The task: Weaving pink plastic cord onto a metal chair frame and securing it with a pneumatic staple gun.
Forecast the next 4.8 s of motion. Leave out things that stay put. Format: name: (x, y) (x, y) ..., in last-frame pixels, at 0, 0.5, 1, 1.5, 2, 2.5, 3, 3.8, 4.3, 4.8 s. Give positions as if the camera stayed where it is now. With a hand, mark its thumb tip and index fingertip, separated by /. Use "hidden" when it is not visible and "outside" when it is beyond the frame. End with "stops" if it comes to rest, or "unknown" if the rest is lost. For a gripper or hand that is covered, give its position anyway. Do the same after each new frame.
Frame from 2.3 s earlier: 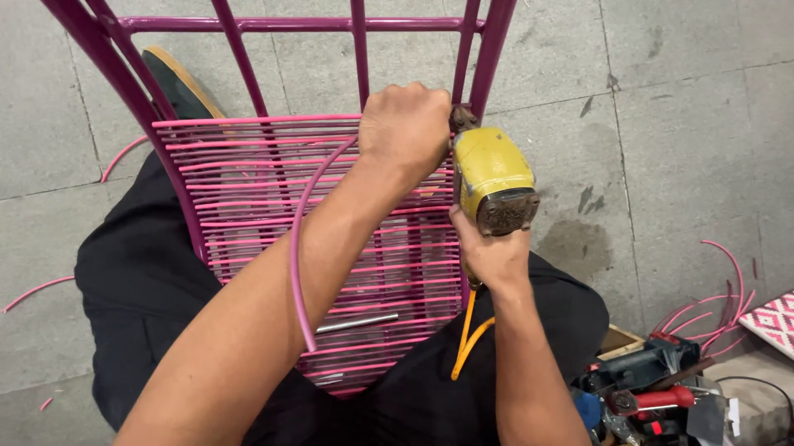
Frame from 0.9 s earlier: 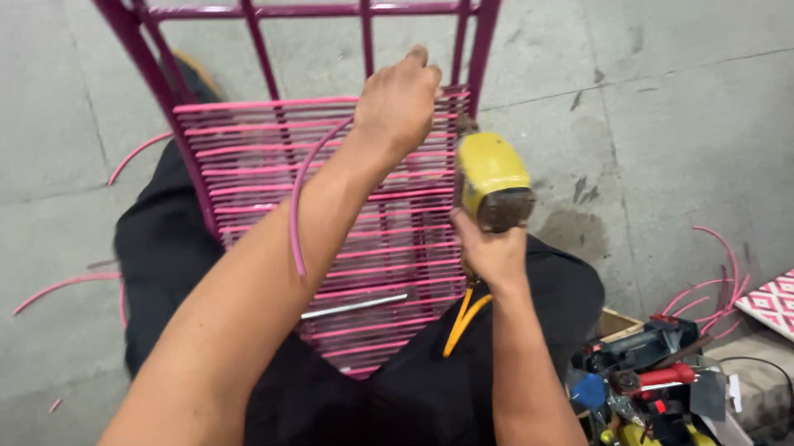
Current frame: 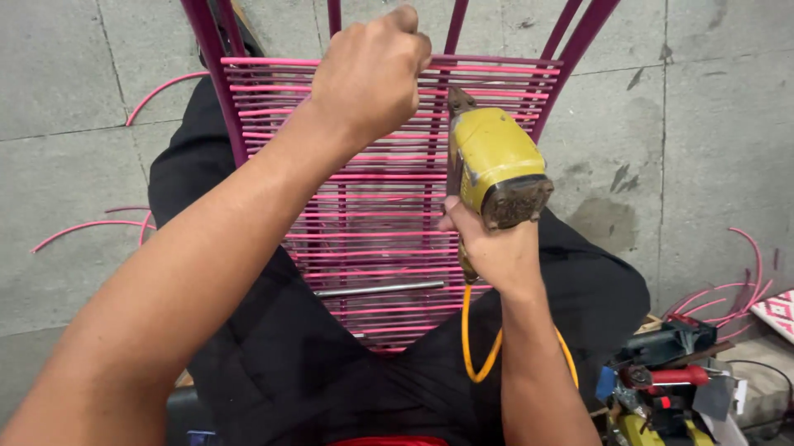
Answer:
yellow pneumatic staple gun with orange hose: (496, 165) (492, 150) (487, 143) (487, 134) (467, 161) (429, 155) (427, 144) (425, 141) (423, 136) (423, 169)
purple metal chair frame with pink weave: (378, 155) (373, 155) (373, 155) (373, 155) (394, 145) (378, 147) (366, 145) (366, 145) (366, 145) (396, 141)
long purple plastic cord: (428, 58) (358, 72) (355, 71) (363, 65) (377, 41) (371, 53) (378, 60) (383, 56) (389, 51) (409, 45)
left hand: (406, 67)/(410, 68) (397, 74)/(404, 69) (396, 73)/(401, 66) (400, 68)/(406, 65) (355, 53)/(359, 56) (329, 70)/(333, 67) (332, 79)/(333, 73) (330, 81)/(335, 72) (331, 75)/(336, 65) (289, 58)/(289, 56)
right hand: (451, 202)/(457, 200) (444, 185)/(454, 179) (438, 178)/(448, 173) (441, 176)/(449, 171) (426, 202)/(430, 211) (386, 197)/(393, 202) (379, 187)/(390, 178) (377, 184)/(385, 179) (377, 183)/(387, 158) (383, 204)/(402, 178)

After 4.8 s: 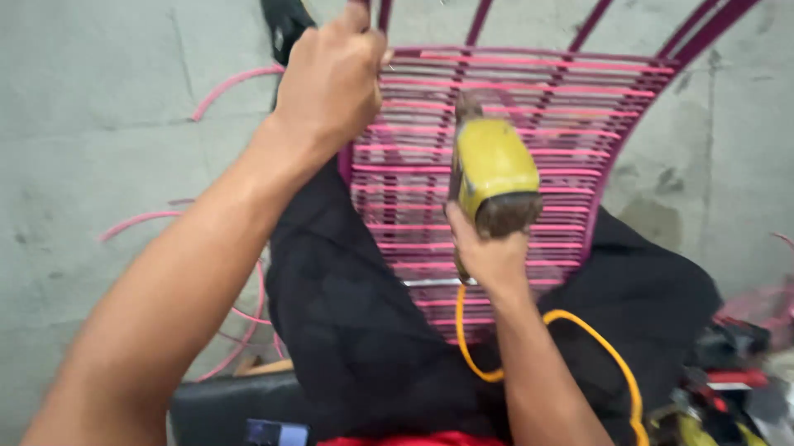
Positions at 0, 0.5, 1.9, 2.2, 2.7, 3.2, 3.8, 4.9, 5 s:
yellow pneumatic staple gun with orange hose: (494, 171) (459, 170) (483, 199) (478, 197) (456, 158) (458, 124) (453, 168) (457, 155) (455, 155)
purple metal chair frame with pink weave: (484, 142) (502, 153) (506, 144) stops
long purple plastic cord: (496, 50) (522, 51) (521, 53) (527, 60) (529, 66) stops
left hand: (376, 60)/(377, 57) (352, 49)/(347, 48) (361, 50)/(347, 53) (370, 50)/(349, 51) (389, 62)/(370, 60) (385, 67)/(372, 57) (394, 64)/(375, 60) stops
right hand: (450, 204)/(471, 179) (419, 210)/(437, 188) (445, 232)/(458, 219) (437, 232)/(450, 217) (410, 197)/(425, 184) (410, 169)/(416, 171) (410, 207)/(427, 186) (409, 193)/(415, 204) (407, 191)/(414, 197)

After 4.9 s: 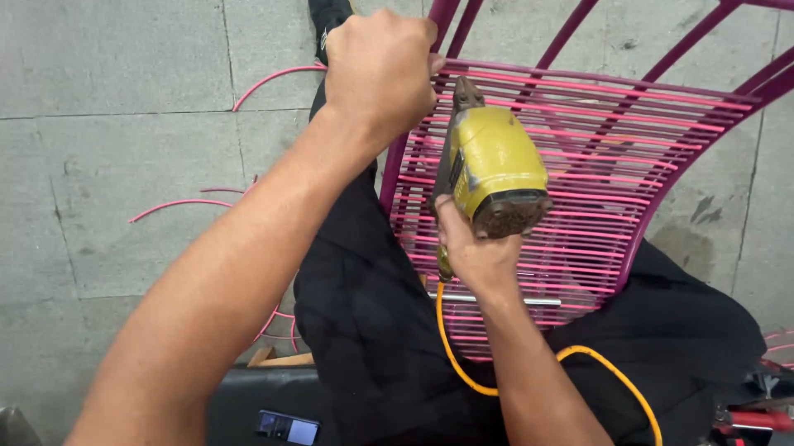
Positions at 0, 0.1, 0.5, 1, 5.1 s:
yellow pneumatic staple gun with orange hose: (496, 165) (495, 165) (497, 156) (495, 152) (518, 293)
long purple plastic cord: (589, 77) (592, 77) (585, 80) (587, 79) (503, 101)
left hand: (441, 61)/(419, 57) (443, 63)/(421, 58) (438, 67)/(420, 60) (446, 63)/(423, 58) (241, 235)/(240, 236)
right hand: (442, 200)/(447, 211) (441, 198)/(448, 204) (439, 191)/(448, 192) (437, 188)/(443, 189) (528, 330)/(522, 291)

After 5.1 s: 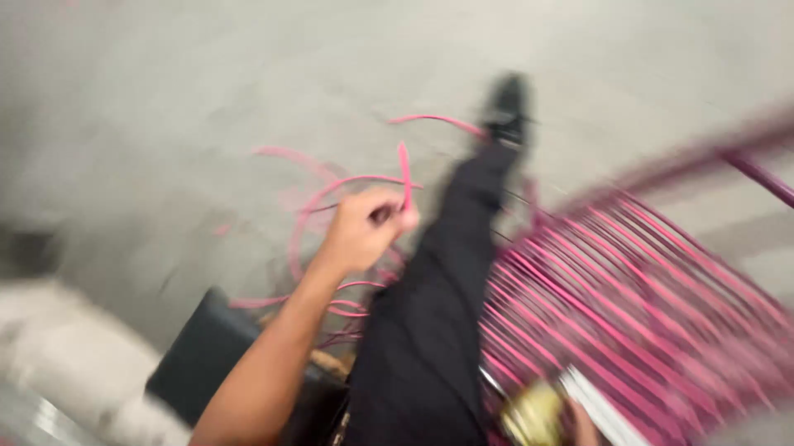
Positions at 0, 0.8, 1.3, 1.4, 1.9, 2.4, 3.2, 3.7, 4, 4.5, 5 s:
yellow pneumatic staple gun with orange hose: (546, 411) outside stops
long pink plastic cord: (406, 186) outside outside outside outside outside outside outside outside outside outside
left hand: (412, 216)/(406, 216) outside outside outside outside outside outside outside outside outside outside
right hand: outside/(555, 411) outside outside outside outside outside outside outside outside outside outside

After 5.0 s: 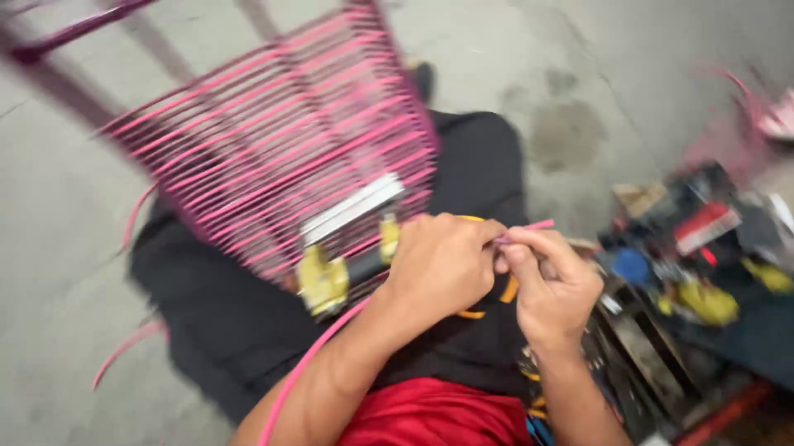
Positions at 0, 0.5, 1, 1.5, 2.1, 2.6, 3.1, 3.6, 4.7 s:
yellow pneumatic staple gun with orange hose: (345, 254) (345, 254) (345, 254) (345, 254) (355, 258) (362, 254) (440, 84) (418, 73) (419, 74)
purple metal chair frame with pink weave: (285, 136) (285, 136) (285, 136) (285, 136) (285, 136) (285, 136) (277, 145) (255, 135) (255, 135)
long pink plastic cord: (310, 353) (184, 392) (209, 359) (247, 319) (230, 145) (236, 141) (246, 156) (259, 177) (242, 176)
purple plastic cord piece: (502, 240) (410, 232) hidden hidden hidden hidden hidden hidden hidden
left hand: (498, 246)/(499, 241) (350, 225)/(355, 219) (361, 219)/(361, 216) (385, 178)/(392, 176) outside/(345, 6) (349, 5)/(342, 12) (323, 23)/(321, 23) (326, 22)/(319, 27) (331, 22)/(317, 22)
right hand: (507, 243)/(509, 229) (445, 194)/(444, 184) (395, 192)/(400, 179) (406, 168)/(406, 159) (382, 282)/(355, 234) (381, 284)/(348, 236) (398, 121)/(407, 115) (375, 108)/(378, 71) (381, 113)/(381, 91)

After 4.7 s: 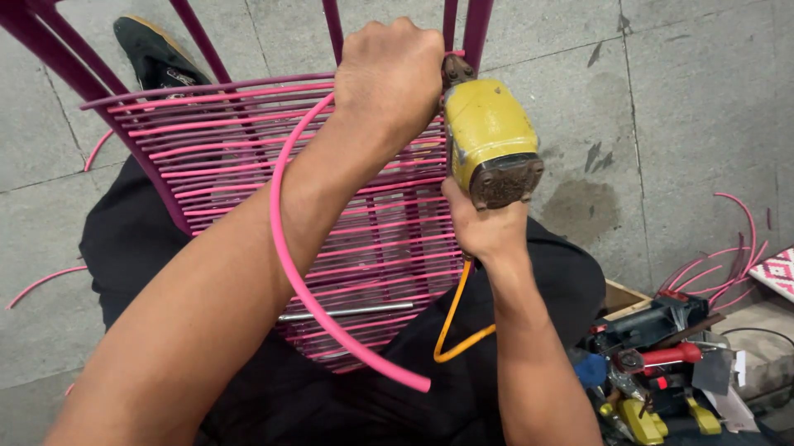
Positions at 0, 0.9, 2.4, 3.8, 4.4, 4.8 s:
yellow pneumatic staple gun with orange hose: (490, 140) (458, 190) (414, 172) (400, 216) (371, 219) (370, 224)
purple metal chair frame with pink weave: (310, 155) (325, 168) (319, 183) (323, 166) (321, 177) (322, 174)
long pink plastic cord: (275, 198) (220, 131) (231, 134) (267, 84) (279, 88) (280, 86)
left hand: (434, 72)/(418, 64) (351, 80)/(362, 76) (328, 103)/(331, 94) (288, 89)/(295, 85) (280, 98)/(294, 90) (282, 95)/(293, 91)
right hand: (448, 183)/(458, 162) (418, 227)/(435, 203) (383, 211)/(391, 210) (373, 247)/(378, 254) (349, 247)/(356, 251) (350, 257)/(359, 273)

